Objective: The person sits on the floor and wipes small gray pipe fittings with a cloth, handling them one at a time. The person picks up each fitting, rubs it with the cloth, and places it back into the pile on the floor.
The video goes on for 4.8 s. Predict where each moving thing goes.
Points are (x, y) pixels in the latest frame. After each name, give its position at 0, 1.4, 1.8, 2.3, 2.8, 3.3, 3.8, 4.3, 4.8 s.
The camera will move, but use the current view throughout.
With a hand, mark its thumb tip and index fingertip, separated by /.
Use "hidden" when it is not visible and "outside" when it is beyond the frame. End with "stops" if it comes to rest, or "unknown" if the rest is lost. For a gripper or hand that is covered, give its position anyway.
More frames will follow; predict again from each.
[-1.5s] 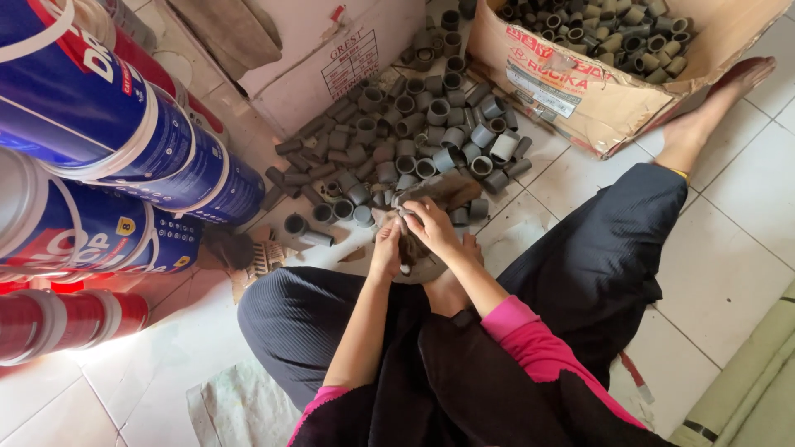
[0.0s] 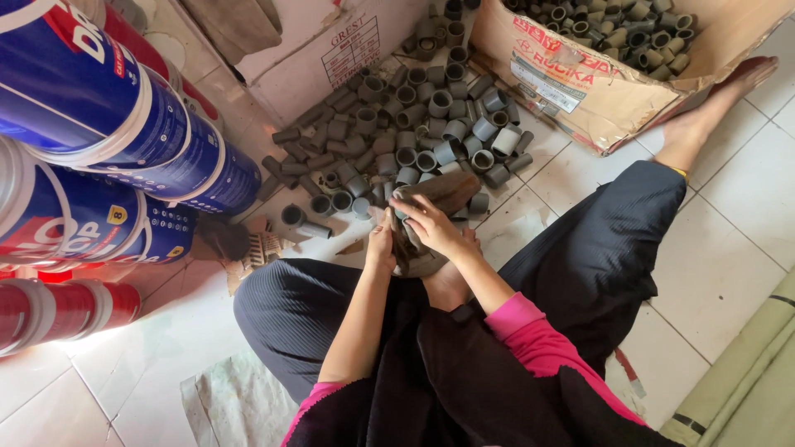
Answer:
brown-gray cloth rag: (435, 214) (420, 213) (415, 215) (416, 210) (409, 207) (406, 202) (403, 198) (409, 203) (413, 191)
small gray pipe fitting: (401, 209) hidden (401, 210) (620, 1) hidden hidden hidden hidden hidden
left hand: (390, 204)/(404, 218) (388, 207)/(395, 212) (382, 205)/(386, 200) (386, 208)/(388, 211) (384, 200)/(387, 205) (385, 195)/(389, 205) (388, 194)/(392, 200) stops
right hand: (403, 219)/(389, 201) (423, 196)/(422, 175) (403, 217)/(402, 200) (589, 51)/outside (397, 111)/(394, 97) (351, 97)/(347, 93) (379, 85)/(383, 74) (381, 80)/(383, 75) (400, 78)/(402, 74)

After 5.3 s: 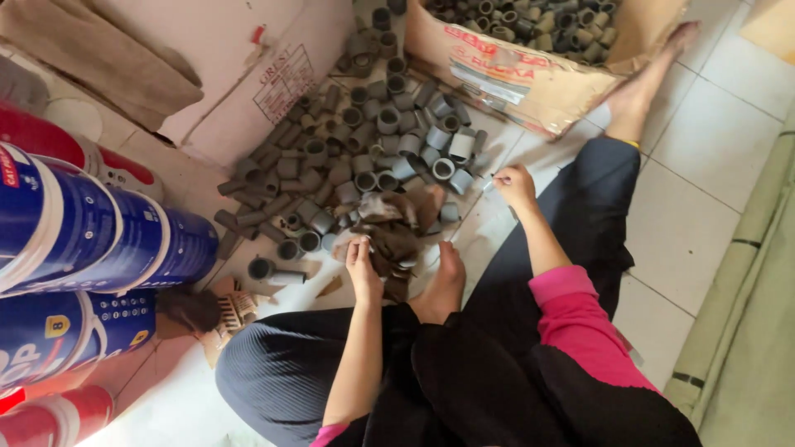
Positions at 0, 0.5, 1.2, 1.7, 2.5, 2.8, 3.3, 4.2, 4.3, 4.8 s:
brown-gray cloth rag: (393, 232) (397, 238) (396, 244) (400, 257) (393, 236) (393, 234) (393, 242) (391, 235) (390, 230) (398, 230)
small gray pipe cap: (494, 181) (501, 176) (497, 178) (403, 247) (384, 254) (380, 252) (374, 248) (375, 254) hidden hidden
left hand: (363, 238)/(363, 243) (361, 252)/(363, 257) (349, 253)/(366, 252) (394, 256)/(398, 265) (372, 248)/(381, 258) (371, 247)/(382, 260) (368, 248)/(378, 257) (370, 247)/(377, 251) (368, 248)/(375, 252) (377, 250)/(384, 253)
right hand: (494, 179)/(496, 174) (505, 188)/(495, 180) (496, 187)/(501, 174) (409, 251)/(402, 234) (392, 262)/(388, 260) (393, 261)/(384, 258) (390, 247)/(390, 230) (377, 257)/(375, 251) (379, 261)/(373, 255) (384, 250)/(378, 240)

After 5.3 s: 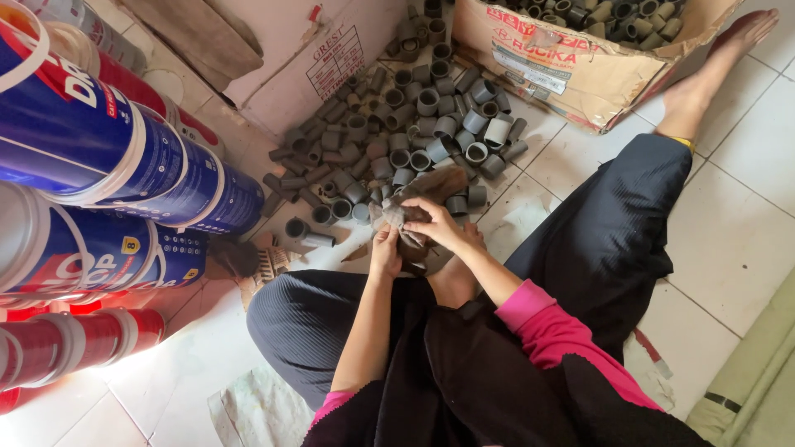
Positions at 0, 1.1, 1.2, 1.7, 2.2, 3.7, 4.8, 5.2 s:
brown-gray cloth rag: (412, 211) (417, 214) (417, 214) (422, 229) (419, 237) (415, 213) (409, 190) (404, 191)
small gray pipe cap: hidden (400, 225) (397, 221) (398, 230) (404, 216) outside hidden hidden
left hand: (397, 219)/(403, 219) (401, 220)/(403, 227) (399, 216)/(408, 218) (388, 214)/(398, 213) (401, 219)/(405, 224) (380, 212)/(383, 220) (387, 220)/(348, 203) (378, 189)/(375, 189)
right hand: (400, 228)/(399, 203) (403, 225)/(402, 201) (409, 231)/(403, 206) (425, 203)/(419, 201) (403, 223)/(401, 207) (597, 8)/outside (428, 160)/(424, 159) (418, 153)/(419, 153)

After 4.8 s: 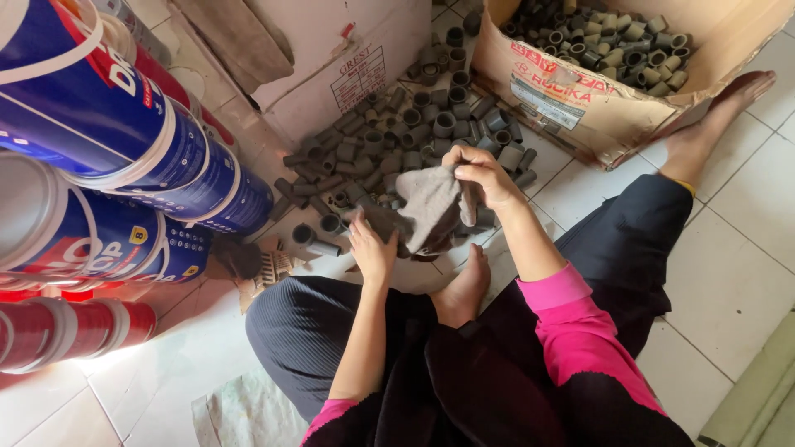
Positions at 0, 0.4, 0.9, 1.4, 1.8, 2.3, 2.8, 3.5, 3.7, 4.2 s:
brown-gray cloth rag: (426, 205) (428, 204) (412, 183) (365, 219) (361, 213) (352, 198) (356, 202) (403, 190) (403, 200) (405, 202)
small olive-gray pipe cap: hidden hidden hidden hidden hidden hidden (401, 105) (531, 190) stops
left hand: (398, 233)/(362, 212) (396, 202)/(393, 201) (359, 183)/(368, 188) (353, 196)/(351, 201) (357, 204)/(353, 191) (361, 193)/(359, 183) (362, 194)/(360, 183) (379, 200)/(367, 187) (385, 223)/(369, 217) (388, 231)/(379, 222)
right hand: (452, 177)/(448, 176) (446, 169)/(446, 170) (457, 116)/(451, 112) (414, 179)/(414, 172) (394, 132)/(395, 125) (385, 113)/(386, 111) (392, 107)/(396, 103) (524, 193)/(539, 179) (529, 201)/(532, 186) (522, 201)/(530, 186)

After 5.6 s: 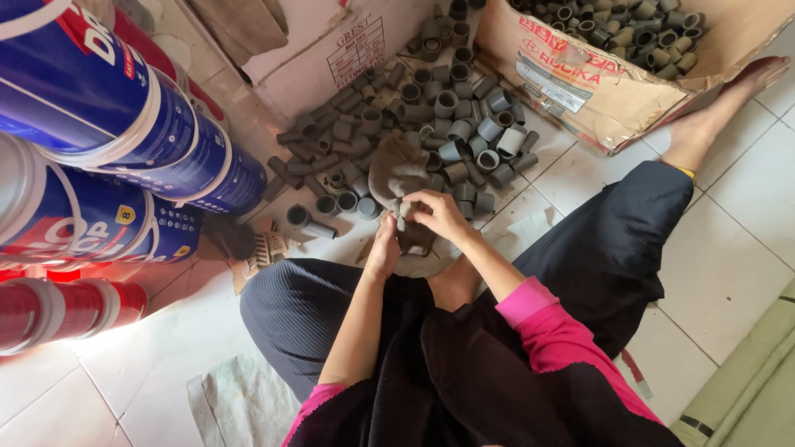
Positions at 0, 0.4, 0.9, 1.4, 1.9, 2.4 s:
brown-gray cloth rag: (401, 192) (397, 185) (397, 192) (400, 204) (400, 205) (396, 221)
small olive-gray pipe cap: (405, 210) (403, 207) (393, 215) (386, 204) (380, 200) (380, 206)
left hand: (396, 211)/(404, 201) (371, 209)/(398, 198) (403, 226)/(410, 213) (396, 204)/(391, 205) (374, 200)/(377, 197) (378, 203)/(384, 208)
right hand: (408, 216)/(402, 199) (402, 214)/(399, 196) (411, 192)/(409, 203) (411, 198)/(411, 185) (419, 202)/(422, 189) (391, 206)/(391, 193)

